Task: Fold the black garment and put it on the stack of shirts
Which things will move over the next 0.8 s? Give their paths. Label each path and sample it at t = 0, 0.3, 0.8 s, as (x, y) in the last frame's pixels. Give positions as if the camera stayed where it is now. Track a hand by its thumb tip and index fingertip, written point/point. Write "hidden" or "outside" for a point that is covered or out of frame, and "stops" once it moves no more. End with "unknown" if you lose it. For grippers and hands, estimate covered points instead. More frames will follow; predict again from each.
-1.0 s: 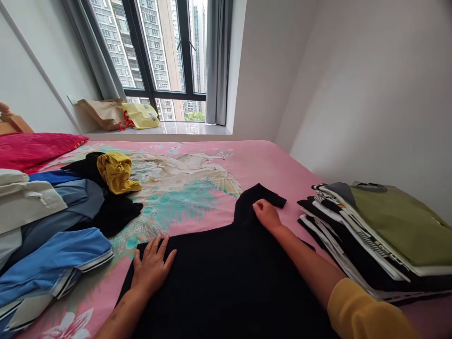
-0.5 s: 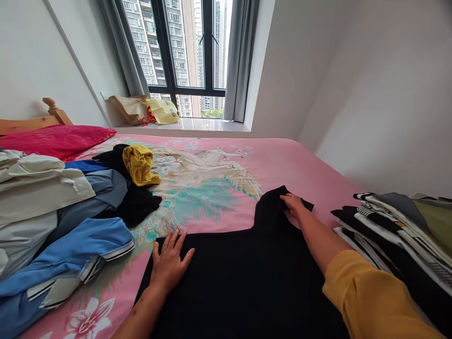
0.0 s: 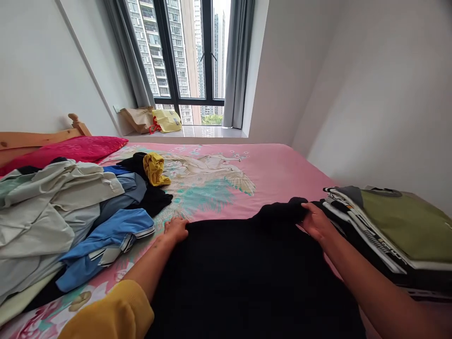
black garment with red trim: (251, 273) (251, 294) (252, 297)
left hand: (186, 227)/(190, 223) (170, 255)/(181, 253) (168, 280)/(179, 273)
right hand: (302, 203)/(302, 202) (357, 260)/(349, 249) (359, 296)/(354, 291)

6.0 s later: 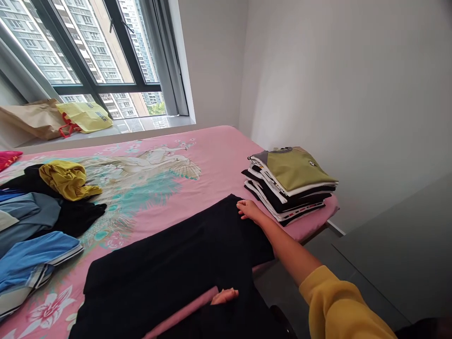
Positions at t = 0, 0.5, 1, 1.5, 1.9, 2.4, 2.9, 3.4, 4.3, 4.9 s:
black garment with red trim: (180, 268) (181, 269) (182, 269) (188, 265) (191, 264) (185, 271) (187, 277) (193, 267) (190, 265) (175, 272)
right hand: (237, 204)/(236, 205) (230, 196)/(230, 194) (231, 207)/(228, 208) (248, 226)/(244, 222) outside outside/(253, 338) (266, 304)/(258, 292) (260, 293)/(256, 284) (235, 282)/(232, 274) (199, 239)/(197, 231)

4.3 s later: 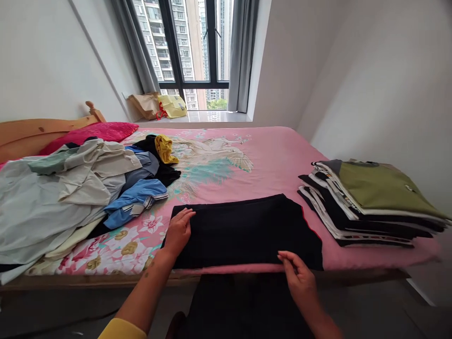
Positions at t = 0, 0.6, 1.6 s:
black garment with red trim: (242, 233) (229, 232) (233, 230)
left hand: (189, 219)/(195, 212) (202, 226)/(200, 214) (217, 220)/(219, 211)
right hand: (284, 260)/(280, 254) (252, 216)/(250, 209) (327, 256)/(320, 252)

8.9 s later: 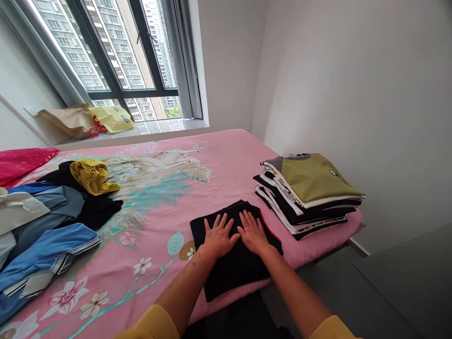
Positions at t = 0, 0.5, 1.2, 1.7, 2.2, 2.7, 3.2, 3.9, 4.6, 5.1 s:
black garment with red trim: (234, 250) (233, 248) (227, 235) (205, 254) (206, 254) (208, 252) (209, 251) (208, 260) (209, 261) (211, 257)
left hand: (236, 233)/(231, 218) (197, 246)/(199, 244) (230, 219)/(228, 204) (208, 299)/(223, 270) (174, 263)/(173, 263) (167, 225)/(174, 227) unknown

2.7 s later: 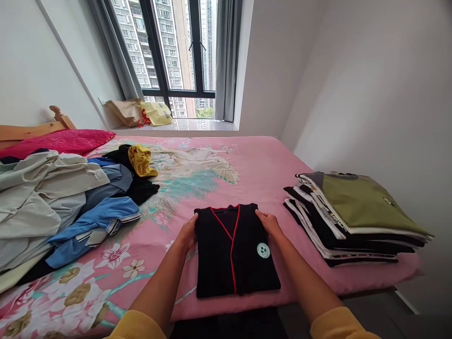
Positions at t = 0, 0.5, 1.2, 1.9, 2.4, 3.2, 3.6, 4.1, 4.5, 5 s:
black garment with red trim: (234, 249) (235, 248) (237, 256) (238, 257) (237, 255) stops
right hand: (256, 211)/(255, 216) (266, 225)/(267, 234) (275, 279)/(282, 292) (267, 255)/(269, 260) (267, 225)/(269, 224) (298, 277)/(297, 261) (301, 290)/(300, 268) (323, 293)/(321, 267) (354, 251)/(368, 239) (279, 286)/(282, 273)

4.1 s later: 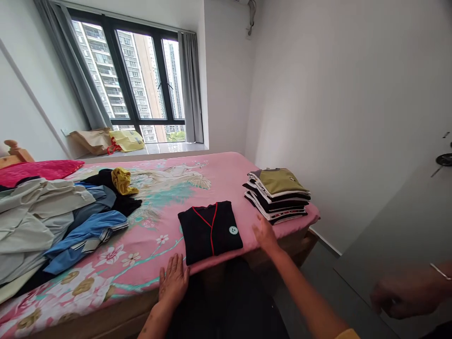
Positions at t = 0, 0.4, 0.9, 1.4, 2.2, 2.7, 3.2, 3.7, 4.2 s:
black garment with red trim: (210, 231) (210, 231) (210, 231) (212, 229) (221, 259) (223, 242) (257, 168) (280, 172) (280, 171)
right hand: (254, 226)/(255, 216) (266, 202)/(275, 197) (238, 239)/(242, 235) (230, 246)/(226, 249) (242, 259)/(236, 263) (245, 234)/(241, 228) (278, 164)/(274, 158) (289, 174)/(289, 175) (302, 172)/(304, 173)

